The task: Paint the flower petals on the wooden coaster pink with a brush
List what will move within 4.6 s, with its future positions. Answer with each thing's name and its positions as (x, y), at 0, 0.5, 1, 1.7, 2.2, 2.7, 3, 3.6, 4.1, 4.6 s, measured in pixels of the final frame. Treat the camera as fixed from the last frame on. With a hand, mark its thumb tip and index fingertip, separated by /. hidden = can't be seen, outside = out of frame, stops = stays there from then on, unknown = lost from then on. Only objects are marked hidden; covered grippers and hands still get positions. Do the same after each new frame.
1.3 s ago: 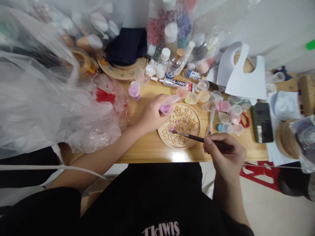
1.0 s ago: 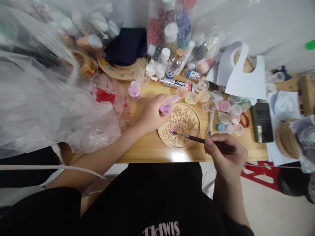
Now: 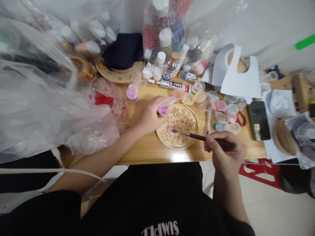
dark-handled painting knife (brush): (204, 138) (208, 127) (197, 121) (195, 120) (198, 121) (198, 121) (198, 123) (197, 124) (200, 125) (199, 120)
left hand: (163, 112)/(168, 104) (164, 112)/(168, 105) (164, 111)/(171, 109) (167, 113)/(170, 106) (165, 114)/(169, 108) (165, 114)/(170, 107) (165, 113)/(170, 107) (166, 114)/(171, 108) (166, 114)/(171, 109) (169, 114)/(172, 110)
right hand: (205, 135)/(207, 139) (217, 125)/(217, 131) (195, 117)/(196, 121) (202, 116)/(204, 121) (203, 119)/(205, 123) (201, 122)/(205, 122) (201, 124)/(206, 124) (194, 125)/(198, 126) (198, 124)/(201, 126) (199, 115)/(203, 121)

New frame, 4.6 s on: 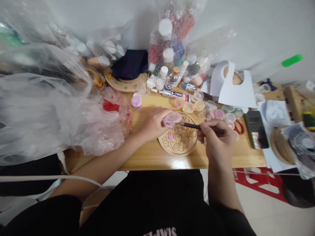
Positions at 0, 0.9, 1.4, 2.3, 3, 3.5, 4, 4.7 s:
dark-handled painting knife (brush): (199, 127) (204, 139) (200, 137) (200, 138) (200, 138) (204, 139) (200, 138) (202, 142)
right hand: (199, 122)/(203, 128) (210, 135)/(214, 140) (204, 135)/(209, 138) (204, 135)/(208, 140) (203, 134)/(208, 139) (207, 136)/(211, 140) (203, 134)/(208, 139) (202, 140)/(205, 144)

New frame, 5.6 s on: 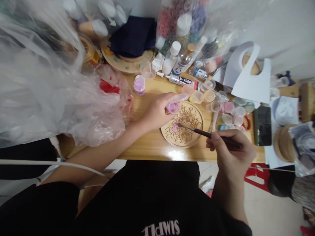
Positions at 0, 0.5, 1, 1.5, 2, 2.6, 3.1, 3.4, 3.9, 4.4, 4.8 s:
dark-handled painting knife (brush): (209, 135) (213, 137) (212, 139) (213, 139) (213, 138) (213, 131) (216, 127) stops
left hand: (174, 107)/(179, 102) (174, 107)/(178, 104) (174, 108)/(179, 103) (173, 108)/(179, 100) (175, 108)/(181, 100) (174, 108)/(181, 100) (173, 108)/(182, 99) (174, 108)/(182, 100) (174, 107)/(185, 98) (173, 107)/(183, 100) (174, 108)/(183, 100)
right hand: (210, 132)/(212, 138) (213, 135)/(217, 138) (212, 137)/(216, 140) (211, 137)/(215, 139) (212, 134)/(216, 139) (206, 126)/(213, 129) (217, 121)/(215, 126) (215, 122)/(213, 127) stops

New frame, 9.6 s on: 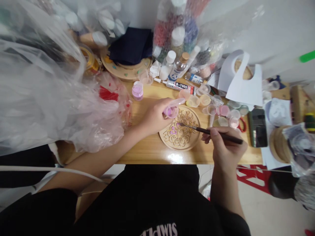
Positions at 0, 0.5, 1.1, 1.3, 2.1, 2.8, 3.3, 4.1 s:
dark-handled painting knife (brush): (211, 132) (209, 133) (212, 134) (211, 134) (221, 131) (267, 128) (242, 113) (222, 121)
small pink paint pot with open flip lid: (172, 111) (172, 111) (171, 112) (172, 112) (167, 109) (194, 112) (190, 112) (173, 113)
left hand: (170, 113)/(180, 104) (170, 113)/(181, 103) (170, 113)/(180, 104) (170, 113)/(180, 104) (168, 111)/(172, 105) (200, 117)/(203, 106) (197, 116)/(197, 112) (178, 114)/(179, 110)
right hand: (209, 128)/(209, 131) (208, 128)/(208, 132) (211, 129)/(211, 132) (210, 129)/(209, 133) (231, 127)/(224, 131) (260, 120)/(260, 126) (246, 104)/(242, 113) (230, 113)/(226, 121)

